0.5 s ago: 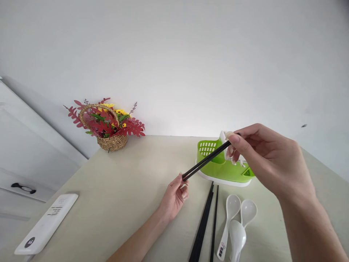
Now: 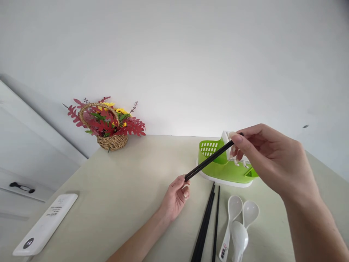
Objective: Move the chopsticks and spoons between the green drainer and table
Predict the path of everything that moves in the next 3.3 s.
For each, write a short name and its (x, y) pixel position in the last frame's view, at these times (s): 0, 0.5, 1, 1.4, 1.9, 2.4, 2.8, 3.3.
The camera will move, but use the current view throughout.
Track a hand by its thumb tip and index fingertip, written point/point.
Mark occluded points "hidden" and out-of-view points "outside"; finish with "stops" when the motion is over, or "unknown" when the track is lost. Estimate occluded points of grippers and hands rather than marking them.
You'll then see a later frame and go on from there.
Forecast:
pair of black chopsticks: (213, 157) (215, 156) (216, 153) (217, 155) (242, 132) (231, 136) (217, 141) (215, 139)
left hand: (185, 179)/(185, 180) (187, 180)/(186, 183) (184, 177)/(186, 181) (177, 184)/(180, 188) (177, 175)/(186, 177) (176, 173)/(183, 177) (172, 173)/(180, 176) (172, 175)/(180, 178)
right hand: (232, 136)/(231, 142) (232, 136)/(233, 144) (234, 132)/(241, 147) (238, 128)/(243, 146) (267, 119)/(273, 128) (246, 124)/(249, 130) (217, 124)/(224, 130) (221, 117)/(222, 114)

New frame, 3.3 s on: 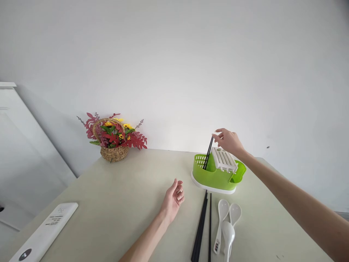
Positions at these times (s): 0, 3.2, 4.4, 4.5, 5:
pair of black chopsticks: (200, 228) (177, 194) (196, 189) stops
left hand: (177, 179)/(182, 184) (177, 192)/(181, 196) (197, 191)/(196, 195) (197, 192)/(199, 196) (198, 193)/(199, 207)

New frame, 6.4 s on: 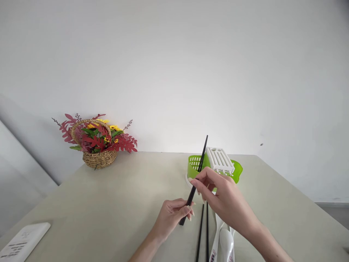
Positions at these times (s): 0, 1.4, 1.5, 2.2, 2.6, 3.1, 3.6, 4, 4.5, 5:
pair of black chopsticks: (189, 200) (217, 138) (205, 145) (199, 155) (203, 152) stops
pair of black chopsticks: (204, 232) (204, 232) (204, 232) (204, 232) (204, 232) (204, 232) (204, 232) (204, 232) (203, 241) (191, 226)
left hand: (192, 207)/(195, 214) (193, 209)/(196, 217) (194, 209)/(196, 219) (195, 207)/(196, 220) (195, 209)/(188, 218) (181, 198)/(166, 208) (168, 193)/(159, 206) (168, 192)/(161, 207) (168, 193)/(162, 208) (171, 195)/(165, 210)
right hand: (192, 179)/(200, 191) (231, 116)/(237, 126) (212, 125)/(219, 131) (199, 136)/(203, 141) (206, 149)/(206, 153) (221, 204)/(222, 213) (221, 200)/(213, 208) (215, 215)/(210, 221) (211, 216)/(210, 222) (210, 213)/(208, 221)

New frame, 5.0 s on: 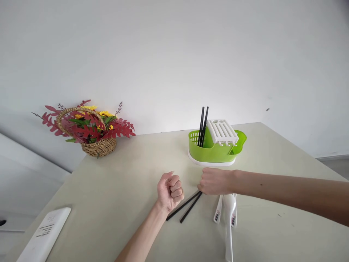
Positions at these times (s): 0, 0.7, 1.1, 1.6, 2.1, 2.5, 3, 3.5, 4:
pair of black chopsticks: (192, 201) (191, 201) (201, 196) (229, 198) hidden hidden (214, 229) (238, 223) (222, 200)
left hand: (172, 173)/(168, 186) (166, 169)/(165, 181) (169, 168)/(177, 168) (196, 182)/(196, 197) (198, 182)/(195, 198) (186, 171)/(191, 178) (186, 174)/(187, 181) (195, 178)/(185, 196) (186, 173)/(182, 194)
right hand: (211, 182)/(210, 189) (206, 180)/(206, 186) (205, 176)/(204, 181) (218, 169)/(217, 176) (245, 176)/(246, 192) (250, 186)/(244, 199) (230, 189)/(224, 195) (216, 171)/(231, 167) (204, 154)/(210, 155)

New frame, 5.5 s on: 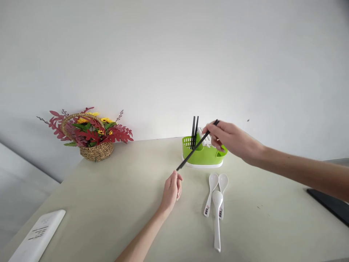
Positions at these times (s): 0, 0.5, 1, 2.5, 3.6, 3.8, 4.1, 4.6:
pair of black chopsticks: (197, 146) (205, 118) (191, 132) (198, 132) stops
left hand: (177, 171)/(182, 183) (184, 175)/(185, 185) (186, 177)/(187, 187) (190, 178)/(190, 190) (222, 231)/(211, 236) (226, 242)/(212, 235) (222, 245)/(210, 235) (227, 242)/(207, 233)
right hand: (209, 127)/(204, 135) (211, 101)/(208, 112) (188, 121)/(188, 128) (227, 185)/(224, 182) (235, 194)/(232, 193) (235, 194)/(232, 194) (235, 194)/(232, 193) (237, 194)/(234, 192)

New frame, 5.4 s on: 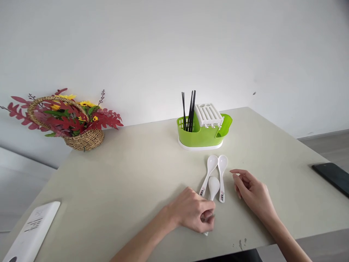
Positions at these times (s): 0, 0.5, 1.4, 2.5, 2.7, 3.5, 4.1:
white plastic spoon: (211, 201) (210, 201) (209, 202) (207, 201) (207, 199) (209, 203) (218, 196)
left hand: (207, 220)/(202, 217) (208, 218)/(201, 217) (204, 219)/(200, 218) (203, 220)/(198, 217) (203, 219)/(198, 217) (204, 219)/(199, 217) (214, 221)/(213, 205)
right hand: (234, 176)/(230, 174) (234, 176)/(230, 175) (234, 176)/(230, 174) (223, 190)/(215, 181) (219, 190)/(209, 184) (222, 192)/(215, 196) (227, 184)/(227, 193)

